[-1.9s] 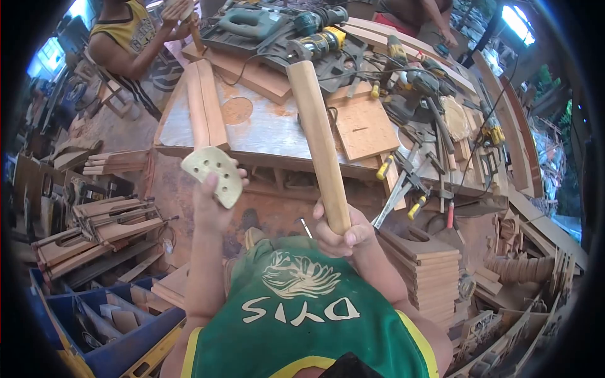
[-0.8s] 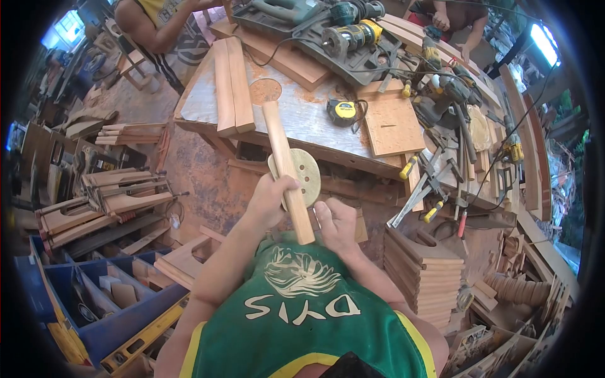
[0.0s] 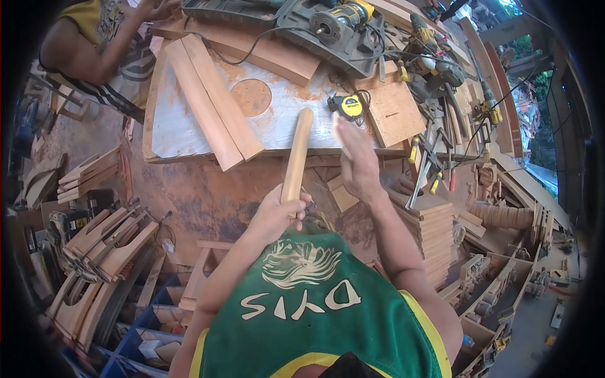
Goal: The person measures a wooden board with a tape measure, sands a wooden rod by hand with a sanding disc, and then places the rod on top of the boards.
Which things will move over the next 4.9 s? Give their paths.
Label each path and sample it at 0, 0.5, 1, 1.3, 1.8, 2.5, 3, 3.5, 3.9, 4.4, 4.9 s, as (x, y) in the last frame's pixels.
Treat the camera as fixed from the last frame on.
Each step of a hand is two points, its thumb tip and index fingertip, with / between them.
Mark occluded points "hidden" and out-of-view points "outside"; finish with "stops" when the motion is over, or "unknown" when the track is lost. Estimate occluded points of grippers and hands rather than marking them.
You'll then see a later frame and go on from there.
light wooden rod: (298, 156) (303, 170) (311, 163) (310, 163) (304, 167) (308, 167) (298, 170) (296, 175) (297, 173) (295, 167) (291, 168)
round perforated sanding disc: (337, 129) (305, 167) (320, 144) (317, 144) (319, 129) (323, 126) (304, 165) (308, 147) (312, 142) (298, 163) (297, 142)
left hand: (301, 201)/(302, 187) (297, 214)/(288, 192) (314, 201)/(303, 184) (311, 198)/(300, 182) (304, 203)/(293, 183) (303, 207)/(288, 185) (299, 209)/(287, 188) (298, 208)/(285, 187) (295, 214)/(283, 200) (289, 207)/(279, 193) (285, 209)/(278, 198)
right hand: (342, 147)/(340, 125) (301, 188)/(288, 178) (316, 167)/(304, 155) (316, 169)/(299, 155) (321, 148)/(311, 124) (329, 133)/(318, 116) (309, 188)/(288, 172) (313, 168)/(295, 148) (316, 161)/(300, 147) (300, 189)/(277, 177) (306, 166)/(285, 154)

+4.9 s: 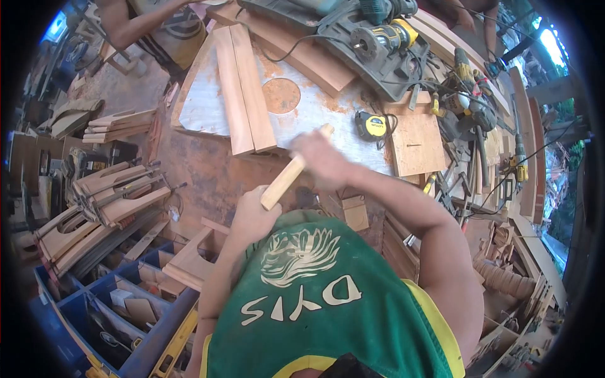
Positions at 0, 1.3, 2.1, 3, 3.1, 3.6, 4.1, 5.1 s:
light wooden rod: (294, 168) (298, 169) (298, 145) (290, 172) (288, 171) (289, 176) (295, 175) (288, 171)
round perforated sanding disc: (307, 146) (333, 128) (343, 134) (334, 142) (337, 150) (305, 159) (297, 177) (311, 151)
left hand: (277, 205)/(275, 193) (276, 211)/(273, 194) (300, 190)/(284, 172) (285, 212)/(274, 187) (282, 210)/(272, 186) (280, 207)/(279, 194) (287, 210)/(278, 190) (272, 202)/(267, 196)
right hand: (311, 172)/(293, 155) (340, 138)/(325, 120) (317, 158)/(326, 129) (329, 162)/(330, 131) (335, 167)/(333, 143) (308, 178)/(294, 154) (304, 191)/(283, 173) (311, 171)/(298, 151)

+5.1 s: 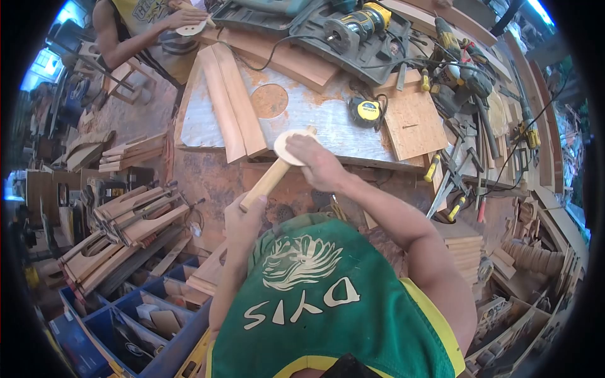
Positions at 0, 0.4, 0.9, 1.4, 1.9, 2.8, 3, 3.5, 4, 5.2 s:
light wooden rod: (277, 170) (293, 173) (289, 165) (281, 159) (280, 161) (284, 162) (289, 156) stops
round perforated sanding disc: (296, 147) (292, 158) (301, 144) (288, 151) (308, 125) (297, 137) (273, 171) (309, 127) (275, 168) (317, 120)
left hand: (264, 201)/(262, 197) (286, 205)/(276, 186) (276, 198)/(268, 185) (263, 191)/(261, 184) (269, 189)/(263, 173) (275, 194)/(266, 179) (279, 188)/(271, 169) (282, 188)/(272, 170) (284, 190)/(275, 169) (281, 190)/(269, 167)
right hand: (302, 167)/(286, 150) (299, 176)/(286, 156) (308, 163)/(292, 143) (297, 168)/(282, 147) (310, 136)/(301, 120) (308, 152)/(292, 135) (292, 174)/(274, 155) (318, 139)/(307, 125) (296, 169)/(278, 151) (328, 130)/(317, 118)

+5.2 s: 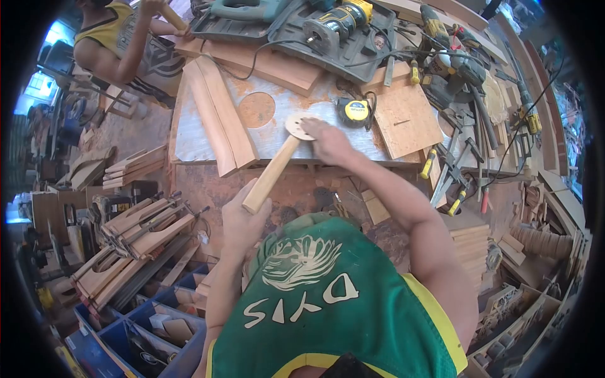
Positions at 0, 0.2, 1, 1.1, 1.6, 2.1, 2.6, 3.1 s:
light wooden rod: (275, 168) (274, 170) (274, 173) (272, 175) (279, 172) (279, 173) (251, 172) (224, 140)
round perforated sanding disc: (303, 127) (315, 114) (298, 134) (299, 131) (284, 149) (279, 160) (308, 118) hidden
left hand: (269, 202)/(256, 180) (266, 202)/(253, 182) (259, 210)/(252, 190) (263, 208)/(252, 188) (271, 204)/(261, 187) (273, 206)/(262, 188) (231, 220)/(216, 199) (203, 166)/(202, 150)
right hand: (316, 135)/(303, 123) (334, 127)/(316, 111) (310, 142)/(298, 130) (313, 140)/(300, 128) (302, 160)/(284, 146) (297, 168)/(281, 155) (319, 134)/(319, 106) (263, 126)/(251, 103)

